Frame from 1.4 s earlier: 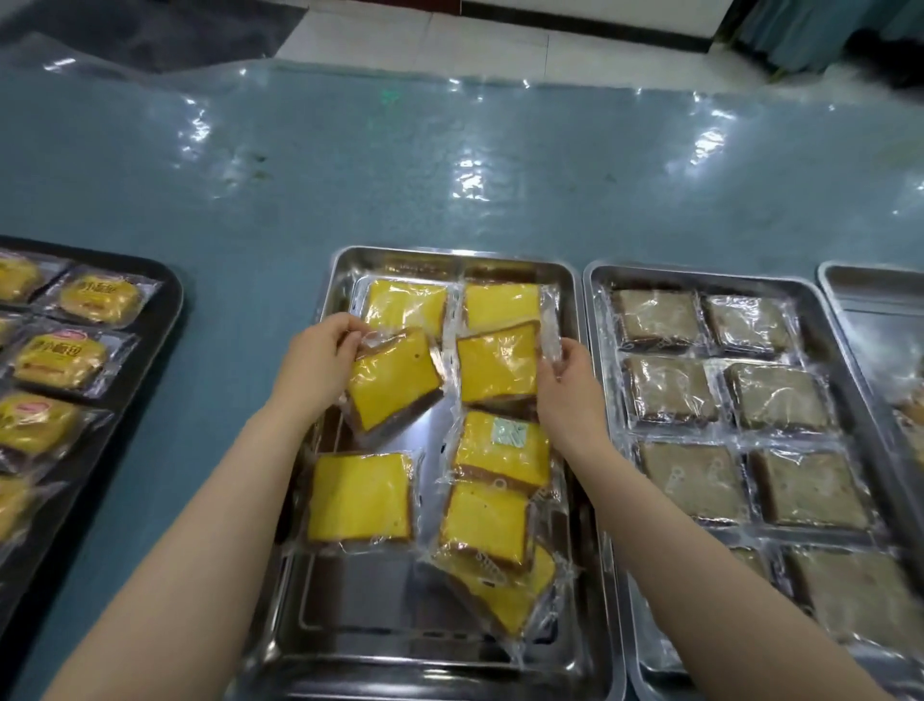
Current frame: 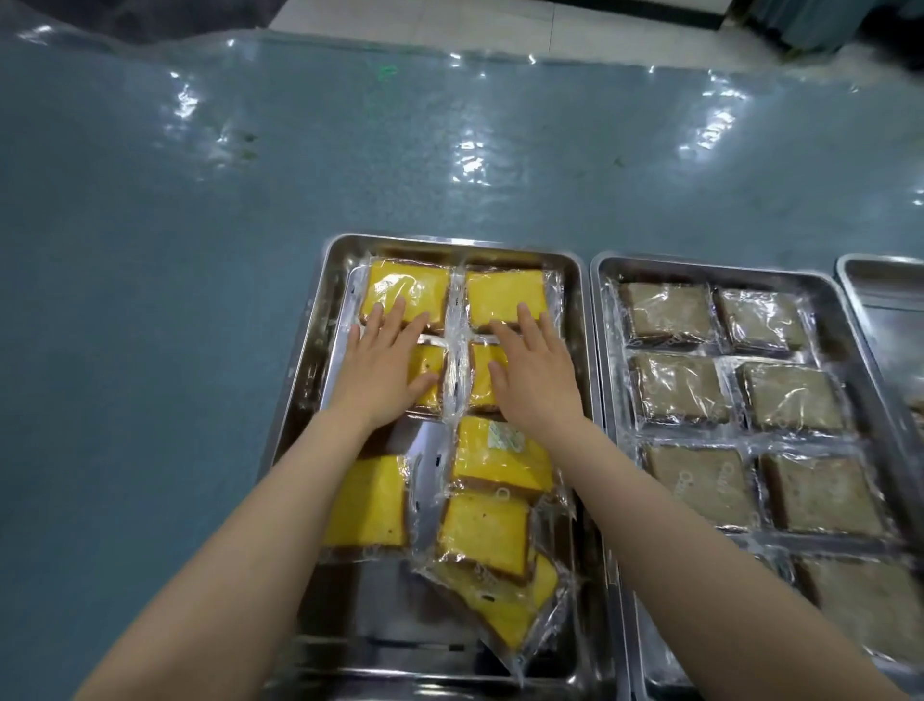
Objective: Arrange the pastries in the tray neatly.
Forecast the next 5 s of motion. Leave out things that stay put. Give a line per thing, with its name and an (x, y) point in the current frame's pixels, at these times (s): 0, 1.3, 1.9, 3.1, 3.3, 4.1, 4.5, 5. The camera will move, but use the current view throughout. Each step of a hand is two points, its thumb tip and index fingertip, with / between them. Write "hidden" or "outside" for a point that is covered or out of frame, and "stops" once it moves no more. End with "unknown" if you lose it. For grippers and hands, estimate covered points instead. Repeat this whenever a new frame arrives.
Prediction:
wrapped yellow square cake: (364, 502) (356, 494) (377, 443) stops
wrapped yellow square cake: (502, 454) (481, 508) (496, 466) (513, 479) stops
wrapped yellow square cake: (485, 530) (485, 530) (485, 530) (356, 553) (360, 551) (372, 565) (383, 577) (374, 596)
wrapped yellow square cake: (511, 600) (511, 600) (511, 600) (503, 607) (503, 596) (491, 569) (495, 568) (504, 578)
left hand: (435, 368)/(422, 309) (382, 549)/(366, 486) (391, 498)/(389, 491) (287, 565)/(301, 498) (398, 573)/(370, 500) (427, 542)/(392, 455) (440, 547)/(404, 465) (491, 564)/(463, 468)
right hand: (491, 357)/(496, 315) (495, 520)/(499, 504) (532, 470)/(500, 419) (452, 576)/(459, 482) (504, 590)/(507, 549) (483, 537)/(494, 472) (485, 528)/(490, 465) (535, 535)/(541, 463)

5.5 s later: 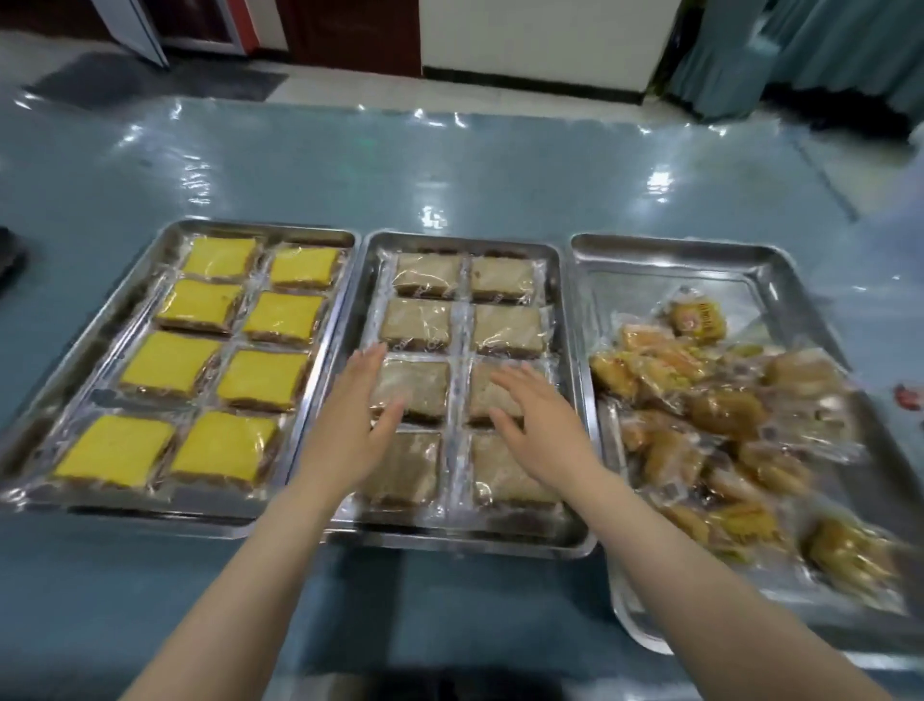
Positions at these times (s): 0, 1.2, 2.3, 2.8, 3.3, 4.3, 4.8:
small bun in yellow-label wrapper: (645, 343) (645, 343) (623, 307) (648, 291) (639, 288) (613, 273) (613, 274)
small bun in yellow-label wrapper: (696, 318) (696, 318) (696, 318) (696, 318) (696, 318) (663, 286) (680, 283)
left hand: (404, 394)/(382, 341) (637, 362)/(627, 326) (625, 331)/(628, 292) (621, 283)/(636, 279) (631, 288)/(609, 271) (635, 320)/(631, 279) (632, 322)/(635, 278)
right hand: (488, 406)/(486, 366) (715, 347)/(729, 331) (700, 336)/(704, 319) (699, 297)/(696, 277) (673, 282)/(662, 285) (683, 263)/(684, 257) (685, 285)/(681, 273)

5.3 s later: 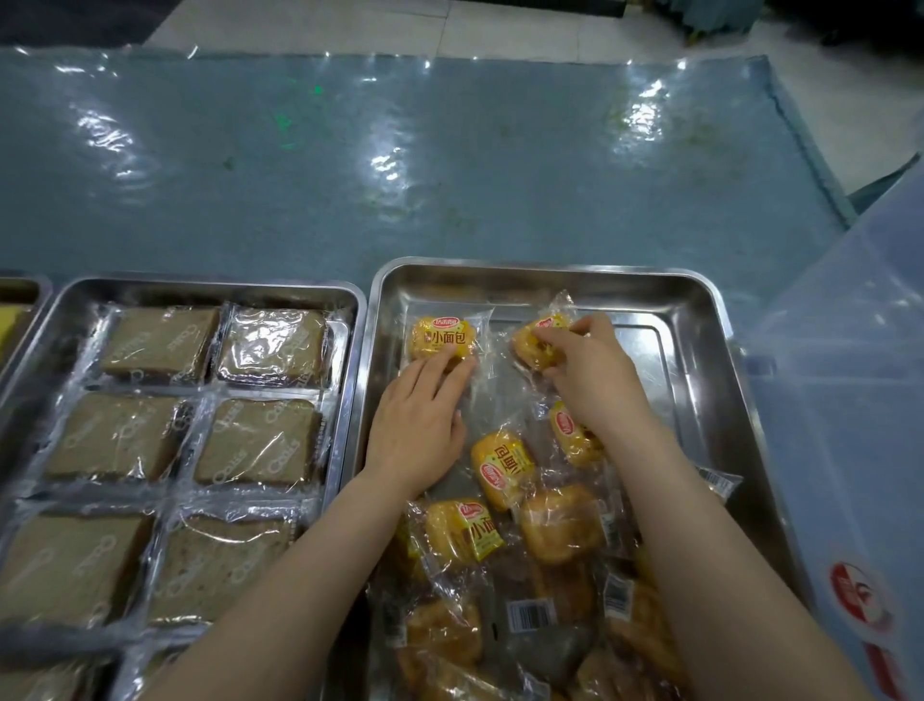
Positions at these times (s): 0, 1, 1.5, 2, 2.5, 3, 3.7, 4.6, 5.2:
small bun in yellow-label wrapper: (575, 431) (618, 411) (631, 409) (640, 413) (635, 349) (640, 332) (648, 334) stops
small bun in yellow-label wrapper: (504, 468) (504, 468) (504, 468) (504, 468) (504, 468) (504, 468) (504, 468) (481, 435) (439, 415)
small bun in yellow-label wrapper: (562, 522) (562, 522) (562, 522) (562, 522) (562, 522) (562, 522) (562, 522) (580, 518) (580, 433)
left hand: (454, 413)/(464, 362) (464, 409)/(484, 365) (466, 412)/(484, 369) (505, 378)/(525, 329) (539, 395)/(556, 337) (517, 366)/(527, 308) (499, 382)/(503, 322) (434, 419)/(440, 420) (431, 359)/(439, 370)
right hand: (554, 366)/(539, 325) (608, 417)/(634, 361) (606, 439)/(604, 383) (642, 426)/(624, 376) (611, 354)/(622, 324) (618, 353)/(613, 322) (559, 343)/(553, 300) (562, 469)/(559, 468) (577, 440)/(586, 426)

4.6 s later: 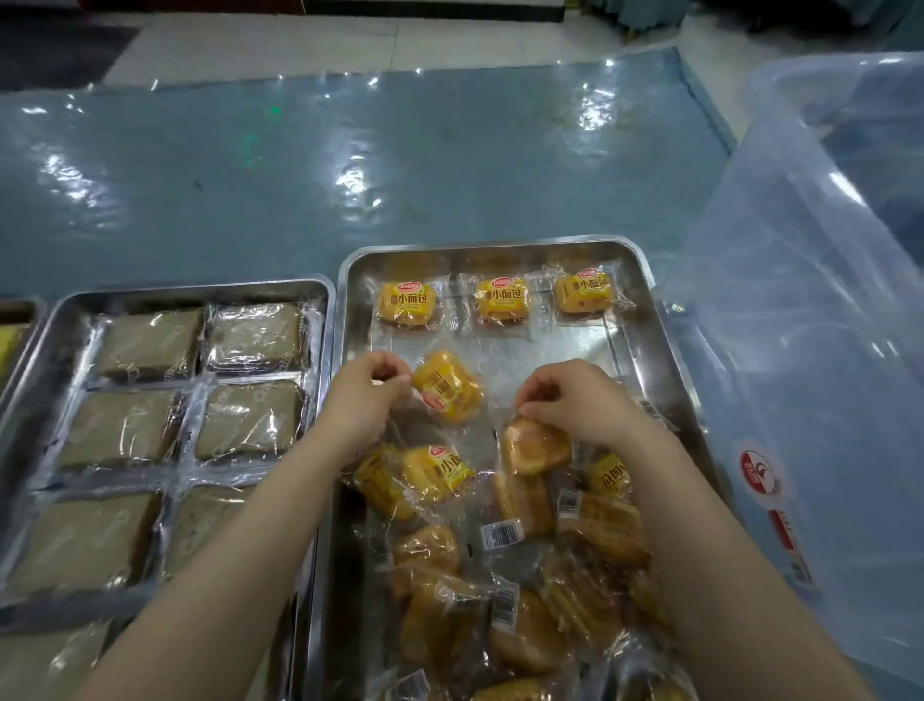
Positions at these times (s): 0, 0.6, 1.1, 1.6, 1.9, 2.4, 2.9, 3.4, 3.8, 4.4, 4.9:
small bun in yellow-label wrapper: (446, 386) (408, 374) (434, 380) (427, 376) (426, 365) (417, 363) stops
small bun in yellow-label wrapper: (536, 444) (529, 376) (524, 374) (511, 363) (500, 349) stops
small bun in yellow-label wrapper: (598, 409) (598, 409) (598, 409) (598, 409) (598, 409) (609, 421) (600, 411) (584, 398) (584, 379) (595, 347) (594, 351)
left hand: (406, 379)/(410, 378) (397, 327)/(405, 336) (442, 349)/(447, 310) (476, 412)/(444, 351) (462, 403)/(441, 339) (494, 418)/(465, 356) (494, 445)/(473, 393) (494, 444)/(463, 381) (492, 444)/(464, 381) (495, 445)/(462, 379) (439, 453)/(441, 416)
right hand: (518, 407)/(515, 405) (530, 382)/(535, 368) (556, 374)/(538, 343) (489, 421)/(503, 347) (480, 407)/(489, 334) (611, 427)/(586, 394) (596, 415)/(593, 389) (601, 352)/(595, 331) (572, 417)/(595, 351) (545, 394)/(573, 330) (515, 500)/(517, 436)

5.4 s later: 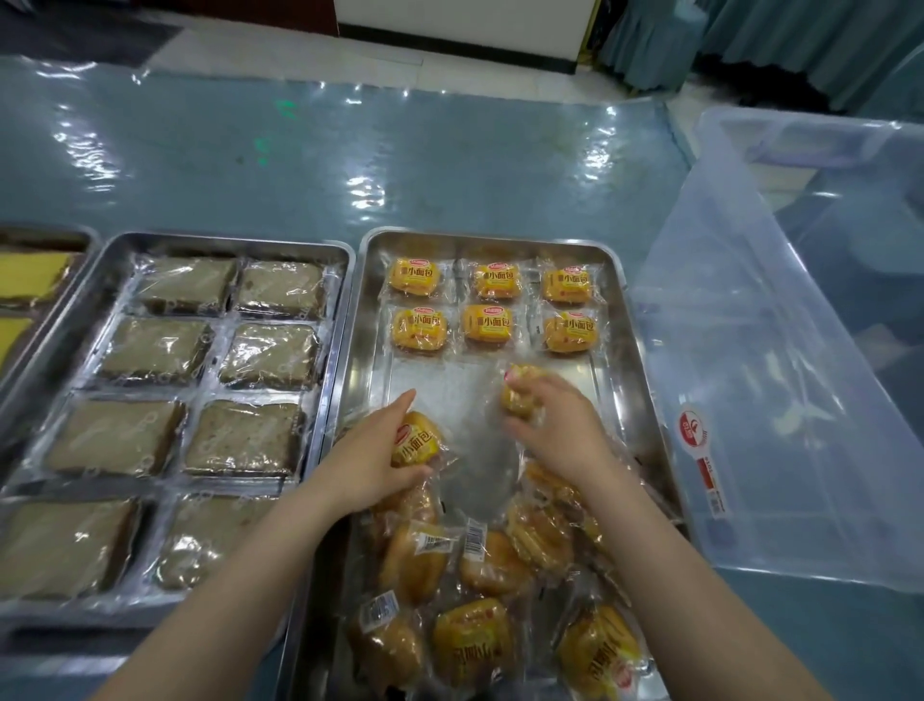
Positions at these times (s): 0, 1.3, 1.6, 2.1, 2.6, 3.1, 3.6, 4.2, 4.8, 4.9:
small bun in yellow-label wrapper: (413, 439) (501, 387) (508, 385) (507, 379) (505, 376) (508, 375) stops
small bun in yellow-label wrapper: (523, 390) (582, 379) (585, 380) stops
small bun in yellow-label wrapper: (376, 409) (376, 409) (376, 409) (376, 409) (382, 446) (410, 396) (419, 383) stops
small bun in yellow-label wrapper: (409, 503) (409, 503) (409, 503) (409, 503) (409, 503) (409, 503) (409, 503) (409, 503) (401, 490) (397, 470)
left hand: (438, 473)/(415, 382) (493, 391)/(514, 352) (521, 425)/(511, 372) (505, 438)/(507, 380) (383, 463)/(390, 396) (420, 405)/(406, 362) (439, 422)/(418, 367) (427, 425)/(420, 378) (415, 499)/(406, 432) (415, 474)/(398, 421)
right hand: (503, 415)/(506, 378) (554, 402)/(561, 362) (549, 391)/(543, 361) (533, 403)/(519, 395) (504, 402)/(495, 387) (505, 410)/(498, 383) (499, 416)/(493, 366) (521, 413)/(512, 388) (519, 517)/(528, 450) (521, 516)/(531, 452)

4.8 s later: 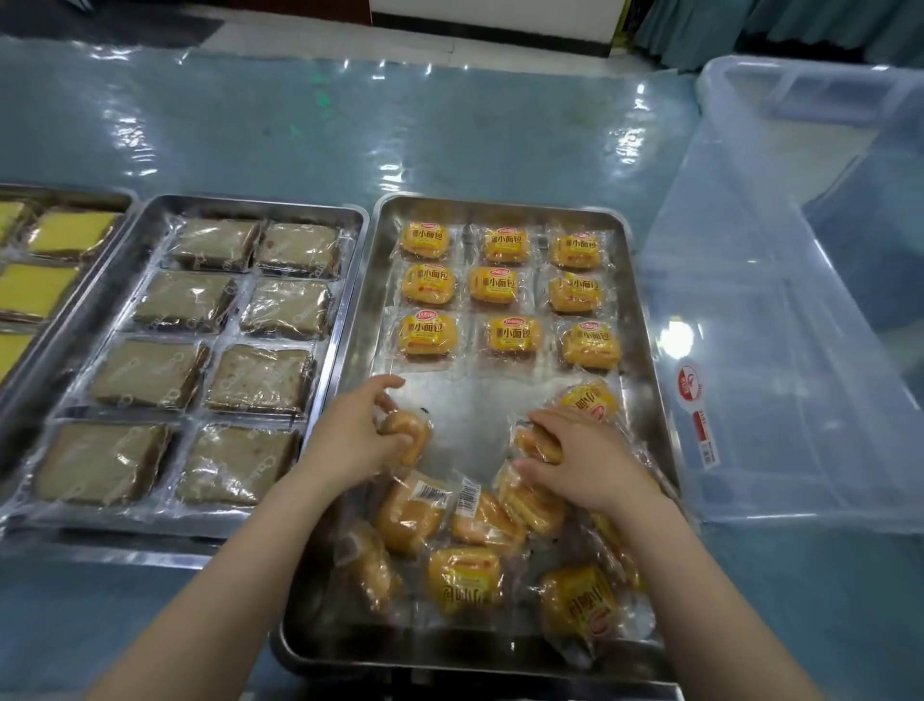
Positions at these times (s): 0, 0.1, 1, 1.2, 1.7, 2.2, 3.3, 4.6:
small bun in yellow-label wrapper: (403, 437) (400, 417) (409, 421) (411, 421) (409, 426) (412, 422) (424, 422) (417, 388)
small bun in yellow-label wrapper: (539, 444) (539, 442) (505, 403) (499, 399) (508, 414) (488, 411) (480, 383) (500, 395)
left hand: (412, 437)/(406, 376) (413, 414)/(398, 363) (392, 423)/(391, 371) (389, 419)/(406, 384) (409, 387)/(380, 377) (416, 426)/(423, 392) (440, 386)/(435, 383) (388, 434)/(408, 379)
right hand: (510, 460)/(525, 402) (512, 458)/(527, 403) (474, 422)/(493, 358) (477, 418)/(483, 363) (500, 442)/(491, 382) (500, 384)/(496, 381) (531, 377)/(526, 381) (513, 415)/(499, 388)

